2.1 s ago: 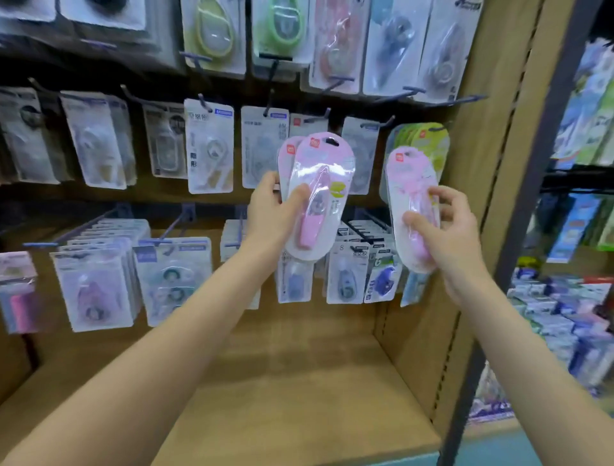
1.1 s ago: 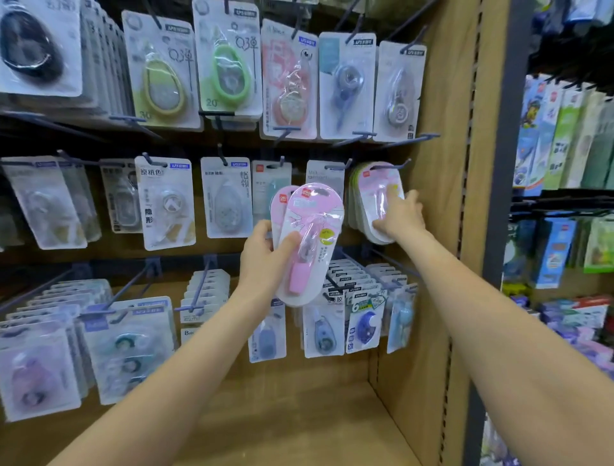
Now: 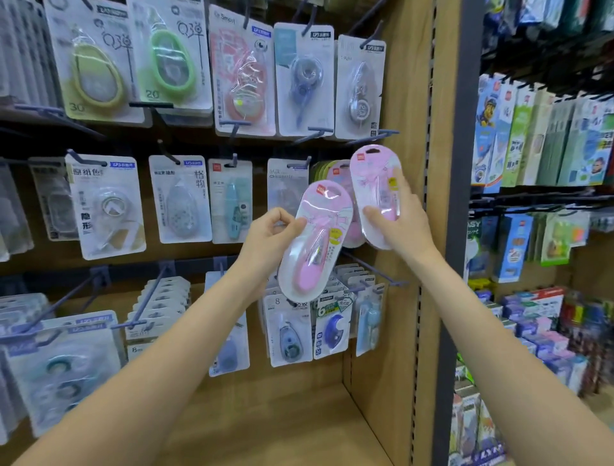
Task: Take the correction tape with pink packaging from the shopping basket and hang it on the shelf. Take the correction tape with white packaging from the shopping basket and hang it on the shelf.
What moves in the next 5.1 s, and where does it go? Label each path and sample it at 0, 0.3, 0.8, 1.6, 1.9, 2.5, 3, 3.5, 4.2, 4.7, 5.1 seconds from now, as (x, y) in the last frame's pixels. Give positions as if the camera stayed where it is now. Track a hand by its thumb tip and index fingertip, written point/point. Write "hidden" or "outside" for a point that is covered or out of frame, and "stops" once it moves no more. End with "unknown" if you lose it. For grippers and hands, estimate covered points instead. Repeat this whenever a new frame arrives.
pink correction tape pack: (378, 196) (375, 207) (343, 202) (343, 202) (343, 202) hidden hidden hidden hidden hidden hidden
pink correction tape pack: (315, 241) (305, 244) (301, 235) (372, 208) (364, 201) hidden hidden hidden hidden hidden hidden
left hand: (305, 217)/(298, 232) (294, 222)/(289, 236) (285, 213)/(285, 229) (361, 250)/(361, 210) (304, 257)/(306, 235) unknown
right hand: (365, 204)/(396, 163) (368, 212)/(384, 177) (326, 230)/(333, 209) (389, 208)/(379, 195) (367, 211)/(366, 202) outside unknown

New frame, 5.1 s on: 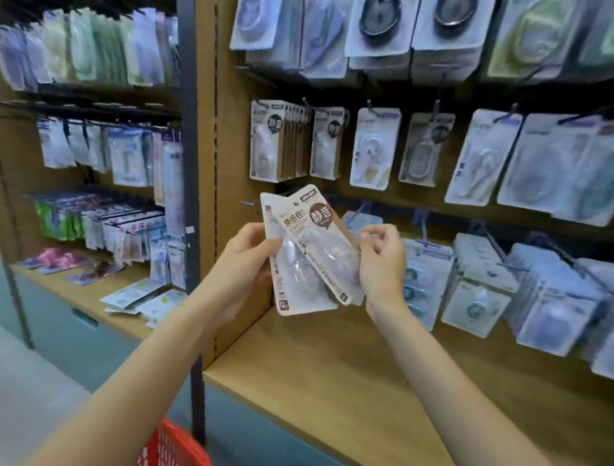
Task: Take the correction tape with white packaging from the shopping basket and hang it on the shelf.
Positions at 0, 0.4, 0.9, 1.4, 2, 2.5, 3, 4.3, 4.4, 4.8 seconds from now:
white and brown correction tape pack: (293, 264) (296, 225) (290, 197) (276, 195) (277, 157) (247, 172) (246, 177) (282, 141) (286, 139) (290, 140)
white and brown correction tape pack: (323, 244) (338, 228) (367, 184) (386, 170) (349, 158) (308, 144) (324, 141) stops
left hand: (284, 237)/(288, 228) (306, 211)/(300, 199) (287, 189)/(279, 180) (270, 187)/(263, 178) (271, 151)/(266, 140) (241, 165)/(236, 154) (238, 172)/(238, 159) (258, 180)/(268, 158) (255, 178)/(266, 156) (253, 182)/(268, 162)
right hand: (366, 229)/(361, 231) (340, 214)/(346, 205) (365, 209)/(388, 152) (381, 178)/(409, 141) (350, 172)/(360, 131) (307, 152)/(317, 118) (258, 184)/(263, 149) (269, 161)/(300, 115) (274, 161)/(307, 116) (282, 165)/(311, 121)

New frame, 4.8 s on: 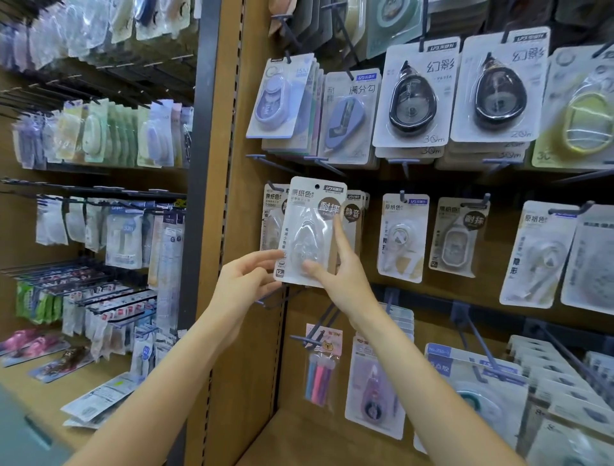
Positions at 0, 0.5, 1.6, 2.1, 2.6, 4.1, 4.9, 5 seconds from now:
white and brown correction tape pack: (311, 232) (266, 229) (266, 218) (262, 219) (265, 222) (281, 228) stops
left hand: (264, 279)/(283, 256) (235, 273)/(249, 250) (227, 275)/(237, 242) (220, 268)/(236, 239) (215, 260)/(233, 235) (109, 418)/(133, 395) outside outside
right hand: (301, 260)/(334, 210) (262, 258)/(287, 206) (252, 236)/(283, 194) (249, 240)/(273, 192) (257, 239)/(277, 202) (190, 397)/(189, 377) outside outside

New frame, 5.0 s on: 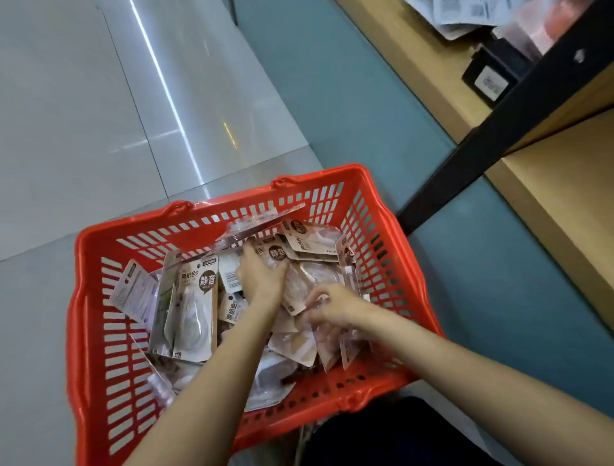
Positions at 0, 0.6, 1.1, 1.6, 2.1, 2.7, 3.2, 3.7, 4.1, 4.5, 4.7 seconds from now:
white and brown correction tape pack: (312, 238) (311, 269) (314, 285) (307, 306) (320, 298) hidden hidden hidden hidden hidden hidden
white and brown correction tape pack: (286, 274) (260, 305) (251, 299) (225, 300) (228, 291) hidden hidden hidden hidden hidden hidden
white and brown correction tape pack: (195, 307) (195, 307) (195, 307) (182, 308) (195, 285) hidden hidden hidden hidden hidden hidden
left hand: (290, 256)/(254, 243) (273, 295)/(235, 240) (265, 288)/(224, 239) (236, 289)/(191, 244) (241, 287)/(238, 263) unknown
right hand: (308, 316)/(307, 303) (316, 282)/(300, 230) (312, 292)/(298, 232) (307, 316)/(283, 281) (319, 302)/(321, 280) unknown

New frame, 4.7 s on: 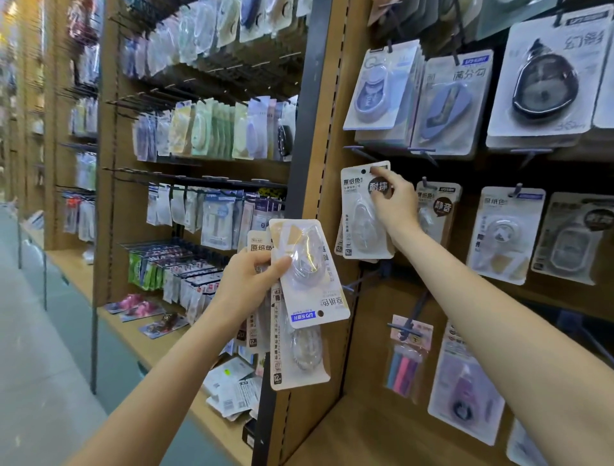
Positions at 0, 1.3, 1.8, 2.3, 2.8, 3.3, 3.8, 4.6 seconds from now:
white and brown correction tape pack: (366, 211) (390, 199) stops
white correction tape pack with blue label: (309, 272) (459, 262) (528, 272) (549, 274) (563, 258) (549, 224) (526, 238) (541, 238)
white and brown correction tape pack: (299, 334) (431, 324) (451, 304) (450, 305) (479, 313) (460, 311) (452, 314) (445, 321)
white and brown correction tape pack: (260, 291) (376, 297) (394, 285) (392, 285) (415, 291) (397, 287) (391, 291) (386, 297)
white and brown correction tape pack: hidden (369, 327) (389, 311) (385, 313) (410, 321) (393, 317) (385, 323) (380, 329)
left hand: (288, 254)/(296, 270) (407, 266)/(417, 249) (414, 242)/(412, 216) (410, 244)/(407, 218) (438, 249)/(437, 216) (420, 247)/(417, 214) (412, 251)/(407, 214) (406, 258)/(400, 222)
right hand: (375, 190)/(373, 167) (461, 249)/(469, 224) (523, 269)/(562, 215) (569, 243)/(586, 241) (575, 264)/(597, 234) (556, 237)/(582, 230) (521, 256)/(529, 256) (542, 250)/(549, 251)

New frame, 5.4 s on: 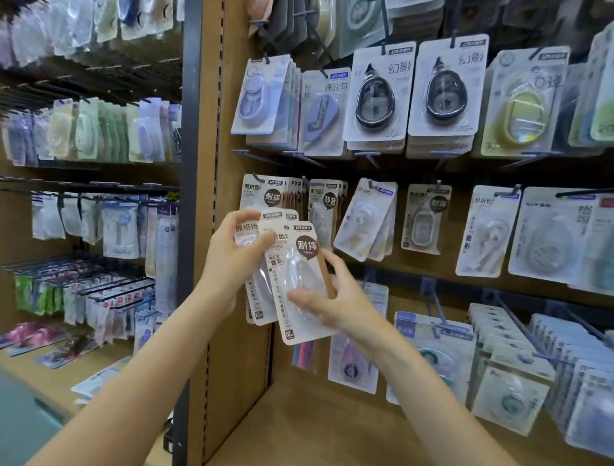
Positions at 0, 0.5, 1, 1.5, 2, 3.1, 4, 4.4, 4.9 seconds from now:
white and brown correction tape pack: (299, 282) (282, 231) (258, 214) (250, 202) (250, 202) (250, 202) hidden hidden hidden
white and brown correction tape pack: (261, 269) (213, 275) (187, 275) (223, 257) (323, 225) (311, 219) (316, 213) stops
white and brown correction tape pack: (250, 303) (209, 306) (166, 309) (205, 293) (238, 259) (232, 257) (255, 209) (251, 216) (258, 216)
left hand: (271, 232)/(261, 212) (213, 256)/(181, 212) (187, 257)/(136, 211) (213, 241)/(198, 219) (224, 249)/(229, 224) (214, 247)/(212, 222) (238, 248)/(236, 218) (219, 251)/(231, 229) (228, 263)/(234, 242)
right hand: (283, 292)/(307, 245) (275, 237)/(303, 198) (254, 213)/(280, 187) (222, 285)/(239, 224) (313, 248)/(341, 201) (307, 236)/(327, 199) (257, 209)/(269, 180) (252, 213)/(262, 185) (261, 216)/(272, 189)

